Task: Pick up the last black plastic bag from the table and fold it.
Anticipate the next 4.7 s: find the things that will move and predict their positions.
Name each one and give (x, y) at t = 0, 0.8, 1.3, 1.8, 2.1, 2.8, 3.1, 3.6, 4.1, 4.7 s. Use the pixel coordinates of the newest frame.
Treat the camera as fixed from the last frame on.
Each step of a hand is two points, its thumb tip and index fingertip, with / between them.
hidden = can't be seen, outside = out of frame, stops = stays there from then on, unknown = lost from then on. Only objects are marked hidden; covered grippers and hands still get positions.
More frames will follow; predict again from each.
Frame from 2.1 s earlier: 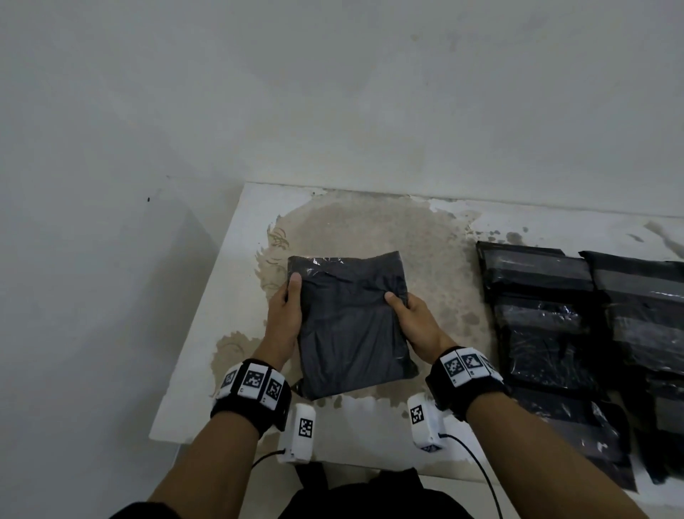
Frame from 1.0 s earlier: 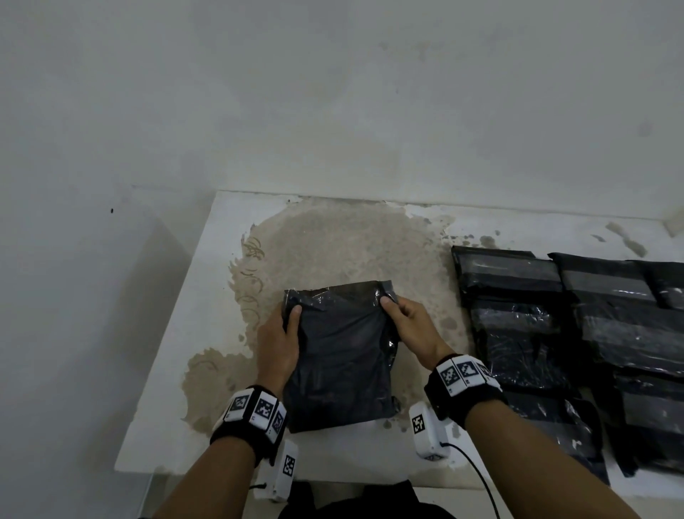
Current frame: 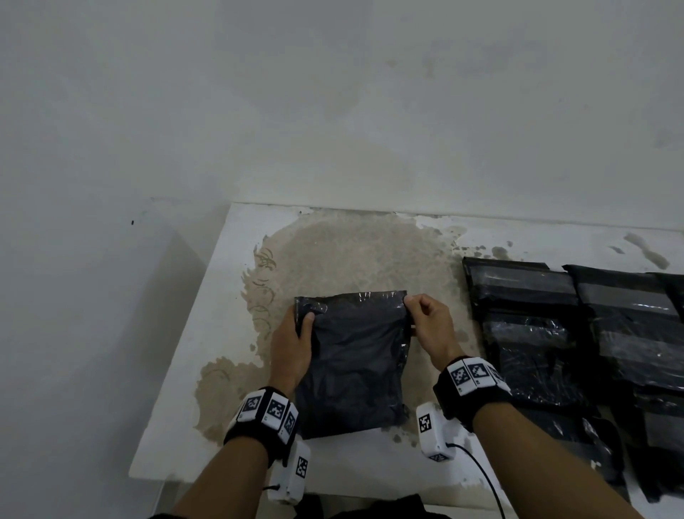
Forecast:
black plastic bag: (352, 363) (347, 365) (336, 365) (305, 351) (294, 349) (284, 342) (286, 342) (286, 337) (288, 346) (292, 347)
left hand: (308, 311)/(307, 303) (297, 302)/(310, 307) (280, 303)/(286, 304) (248, 305)/(256, 308) (238, 311)/(244, 320) (219, 304)/(225, 306) (222, 303)/(228, 308) (226, 318)/(231, 315) (224, 314)/(232, 318) (229, 332)/(238, 322)
right hand: (405, 294)/(401, 310) (393, 307)/(396, 319) (384, 302)/(386, 314) (340, 285)/(347, 295) (323, 282)/(325, 287) (317, 277)/(309, 280) (318, 279)/(315, 282) (321, 282)/(321, 294) (326, 295)/(322, 298) (337, 308)/(321, 300)

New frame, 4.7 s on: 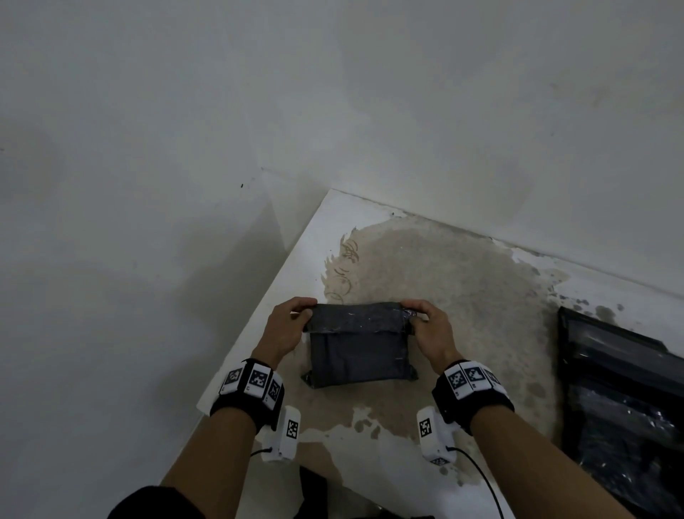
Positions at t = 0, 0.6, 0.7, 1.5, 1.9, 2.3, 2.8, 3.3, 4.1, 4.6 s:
black plastic bag: (360, 344) (362, 345) (360, 344) (360, 352) (361, 347) (366, 338) (370, 339) (377, 351) (378, 360) (375, 354)
left hand: (306, 310)/(316, 303) (319, 319)/(319, 301) (349, 331)/(346, 307) (343, 327)/(346, 321) (345, 299)/(337, 296) (334, 308)/(336, 310) (325, 304)/(333, 316) (334, 318)/(341, 325) (326, 296)/(340, 300) (324, 292)/(331, 293)
right hand: (412, 319)/(400, 307) (417, 323)/(400, 310) (418, 323)/(401, 310) (377, 342)/(377, 316) (389, 291)/(389, 298) (399, 287)/(397, 298) (411, 301)/(403, 299) (422, 291)/(411, 295) (437, 308)/(429, 314) (440, 295)/(432, 299)

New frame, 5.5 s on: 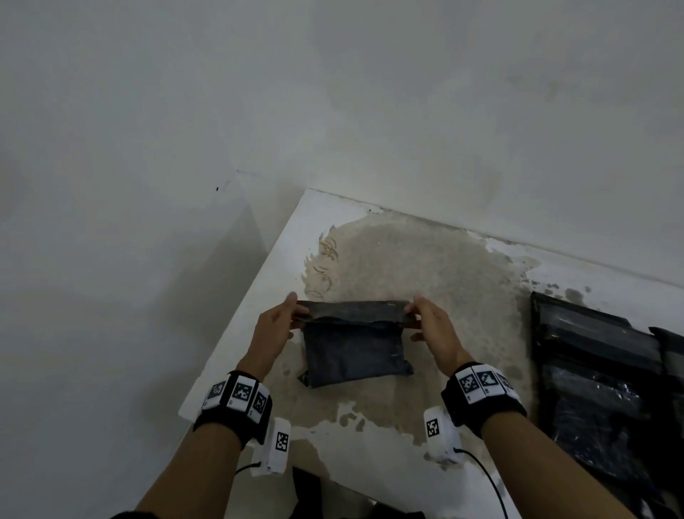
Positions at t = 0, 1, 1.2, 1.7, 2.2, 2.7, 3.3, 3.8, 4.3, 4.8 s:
black plastic bag: (354, 342) (354, 347) (353, 347) (352, 348) (351, 351) (355, 347) (370, 323) (373, 355) (369, 367) (370, 368)
left hand: (295, 296)/(308, 314) (305, 337)/(302, 317) (343, 339)/(341, 318) (343, 346)/(339, 319) (329, 314)/(327, 313) (333, 302)/(328, 307) (331, 308)/(334, 313) (341, 328)/(342, 328) (331, 297)/(339, 305) (341, 307)/(342, 314)
right hand: (415, 299)/(406, 314) (404, 325)/(390, 307) (398, 325)/(388, 308) (372, 326)/(371, 308) (376, 308)/(371, 308) (374, 294)/(374, 295) (396, 291)/(397, 282) (400, 328)/(396, 324) (398, 350)/(392, 345) (399, 349)/(394, 344)

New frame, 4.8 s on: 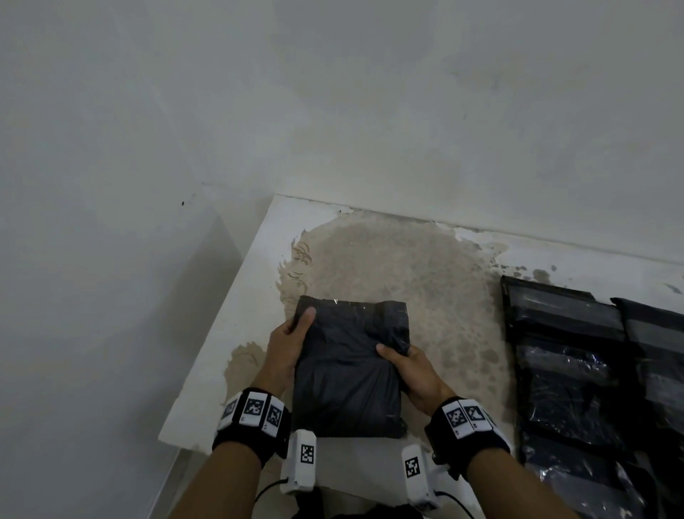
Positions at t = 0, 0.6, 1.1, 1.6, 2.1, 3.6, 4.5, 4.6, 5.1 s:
black plastic bag: (349, 368) (345, 367) (343, 362) (340, 363) (340, 360) (334, 354) (323, 355) (314, 350) (298, 352)
left hand: (315, 311)/(318, 318) (315, 332)/(314, 339) (314, 329)/(312, 337) (312, 329)/(309, 339) (304, 318)/(305, 333) (291, 298)/(295, 299) (270, 308)/(278, 320) (260, 303)/(270, 317) (241, 330)/(231, 328)
right hand: (377, 346)/(372, 342) (381, 332)/(375, 330) (383, 317)/(377, 317) (386, 314)/(382, 320) (389, 312)/(384, 316) (379, 308)/(373, 305) (372, 304)/(362, 310) (362, 308)/(356, 307) (343, 318)/(333, 306)

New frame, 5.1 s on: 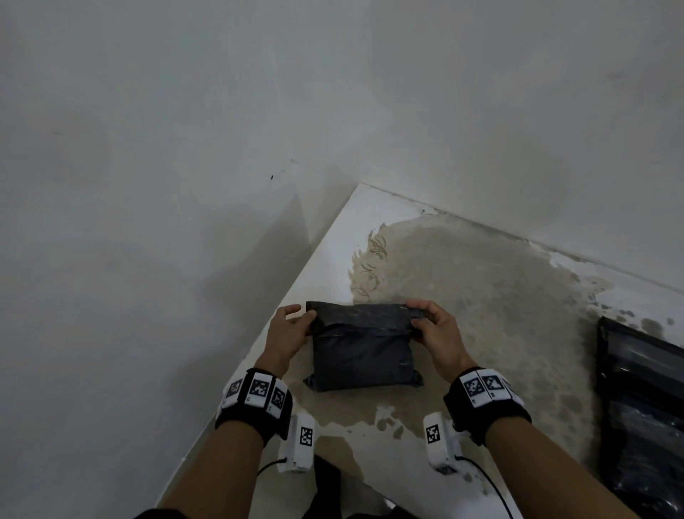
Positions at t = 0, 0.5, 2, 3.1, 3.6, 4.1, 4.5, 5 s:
black plastic bag: (362, 346) (360, 346) (350, 340) (345, 340) (343, 340) (344, 341) (345, 340) (353, 341)
left hand: (312, 310)/(301, 307) (304, 320)/(308, 304) (338, 337)/(339, 319) (333, 350)/(308, 323) (330, 349)/(297, 322) (327, 350)/(300, 323) (325, 350)/(300, 320) (366, 363)/(360, 332)
right hand: (414, 322)/(406, 308) (412, 327)/(402, 313) (390, 313)/(389, 310) (368, 346)/(377, 315) (374, 346)/(387, 311) (378, 348)/(391, 315) (374, 347)/(392, 315) (381, 353)/(397, 320)

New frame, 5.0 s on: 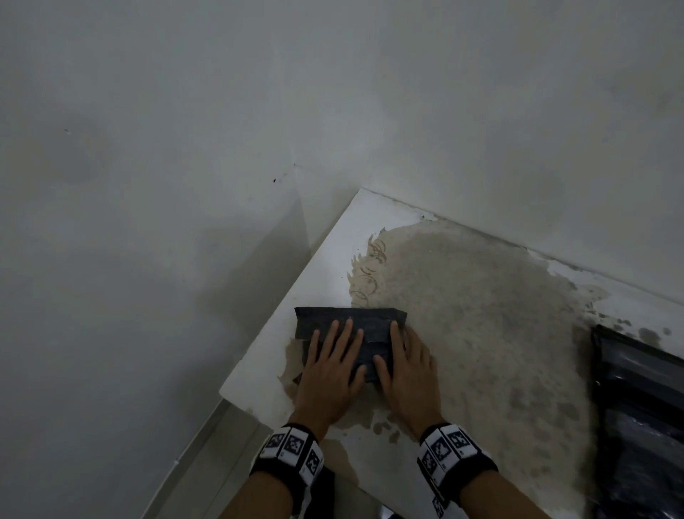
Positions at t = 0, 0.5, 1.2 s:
left hand: (363, 366)/(358, 334) (361, 368)/(356, 335) (375, 382)/(352, 333)
right hand: (378, 356)/(394, 324) (378, 336)/(381, 318) (379, 335)/(383, 313)

